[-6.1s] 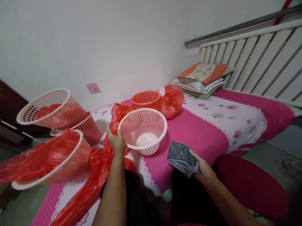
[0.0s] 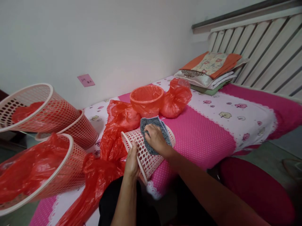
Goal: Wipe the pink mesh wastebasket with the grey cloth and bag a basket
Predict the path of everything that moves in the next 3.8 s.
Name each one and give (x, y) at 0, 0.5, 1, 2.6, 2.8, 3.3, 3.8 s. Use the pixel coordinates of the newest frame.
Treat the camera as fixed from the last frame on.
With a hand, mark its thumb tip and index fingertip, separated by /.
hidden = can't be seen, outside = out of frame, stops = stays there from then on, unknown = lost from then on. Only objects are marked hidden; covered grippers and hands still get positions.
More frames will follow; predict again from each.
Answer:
pink mesh wastebasket: (146, 147) (147, 149) hidden (149, 144) (149, 142) (147, 140) (142, 140)
grey cloth: (155, 133) (163, 132) (164, 131) (142, 145) (140, 138) (139, 131) (156, 120)
right hand: (147, 132)/(143, 132) (161, 126)/(160, 123) (154, 145)/(158, 129) (137, 169)/(133, 154) (136, 159)/(130, 144) (140, 144)/(130, 134) (159, 129)/(155, 120)

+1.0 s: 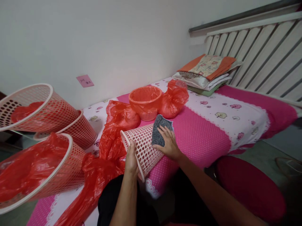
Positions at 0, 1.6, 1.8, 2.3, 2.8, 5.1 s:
pink mesh wastebasket: hidden (147, 143) (147, 140) (146, 140) (140, 139) (147, 142)
grey cloth: (162, 131) (141, 144) (139, 137) (138, 130) (154, 120) (142, 142)
right hand: (152, 144)/(156, 128) (136, 167)/(132, 152) (134, 157)/(129, 143) (139, 143)/(129, 133) (157, 128)/(153, 120) (136, 167)/(132, 149)

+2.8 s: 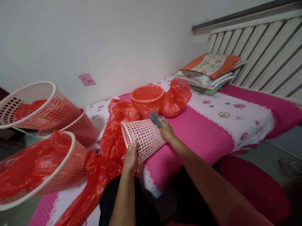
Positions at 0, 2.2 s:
pink mesh wastebasket: (143, 138) (150, 141)
grey cloth: (156, 119) (144, 141)
right hand: (159, 128)/(155, 120) (138, 165)/(135, 148)

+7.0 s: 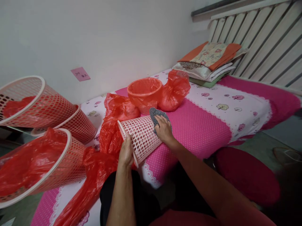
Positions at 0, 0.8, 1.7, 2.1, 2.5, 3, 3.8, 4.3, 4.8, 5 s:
pink mesh wastebasket: (141, 137) (140, 135) (142, 132) (147, 134) (145, 134) (144, 132) (151, 135) (148, 133) (140, 136) (138, 138)
grey cloth: (159, 119) (146, 130) (138, 128) (148, 123) (164, 118) (156, 137) (142, 129) (136, 128) (157, 118) (157, 121)
left hand: (127, 132)/(135, 131) (124, 131)/(138, 128) (133, 134)/(138, 131) (135, 132)/(143, 131) (136, 131)/(142, 131) (129, 128)/(142, 126) (138, 139)/(141, 135) (134, 136)/(137, 131) (140, 140)/(136, 136) (134, 138)/(132, 137)
right hand: (157, 125)/(153, 116) (143, 137)/(139, 136) (139, 145)/(133, 134) (149, 136)/(141, 126) (165, 125)/(161, 117) (153, 146)/(150, 141) (140, 144)/(134, 137) (139, 141)/(130, 134) (157, 124)/(152, 117) (158, 126)/(153, 120)

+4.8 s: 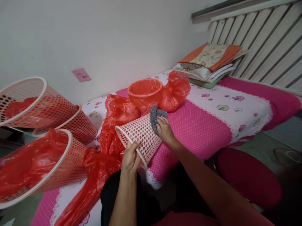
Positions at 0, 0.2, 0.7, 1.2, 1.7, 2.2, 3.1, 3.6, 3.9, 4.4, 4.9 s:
pink mesh wastebasket: (140, 137) (139, 139) (137, 138) (138, 135) (135, 133) (133, 133) (134, 132) (137, 133) (137, 135) (140, 138) (140, 138)
grey cloth: (158, 119) (157, 122) (154, 127) (138, 142) (131, 129) (152, 118) (155, 133) (158, 144) (169, 140) (166, 143) (166, 143)
left hand: (140, 141)/(136, 137) (135, 138)/(133, 137) (121, 131)/(134, 128) (116, 131)/(134, 129) (127, 133)/(133, 129) (127, 132)/(133, 129) (126, 132)/(134, 129) (141, 135)/(147, 136) (130, 138)/(134, 136) unknown
right hand: (157, 125)/(152, 118) (158, 127)/(154, 121) (154, 136)/(149, 128) (141, 161)/(131, 152) (134, 143)/(127, 134) (151, 124)/(147, 117) unknown

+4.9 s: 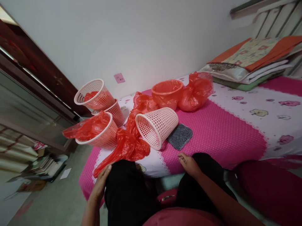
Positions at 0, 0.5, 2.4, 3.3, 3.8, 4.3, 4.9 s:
pink mesh wastebasket: (157, 127) (157, 127) (152, 135) (155, 141) (161, 143) (166, 147) (169, 151)
grey cloth: (180, 136) (180, 136) (184, 133) (205, 137) (169, 99) (154, 122) (158, 122)
left hand: (114, 165)/(116, 162) (124, 169)/(121, 165) (132, 133)/(129, 121) (134, 136)/(129, 125) (138, 138)/(136, 123) (142, 139)/(140, 123) (145, 143)/(143, 127)
right hand: (179, 158)/(177, 157) (178, 158)/(177, 158) (176, 138)/(176, 138) (208, 136)/(209, 134) (171, 115)/(165, 106) (148, 132)/(143, 115) (152, 125)/(150, 121)

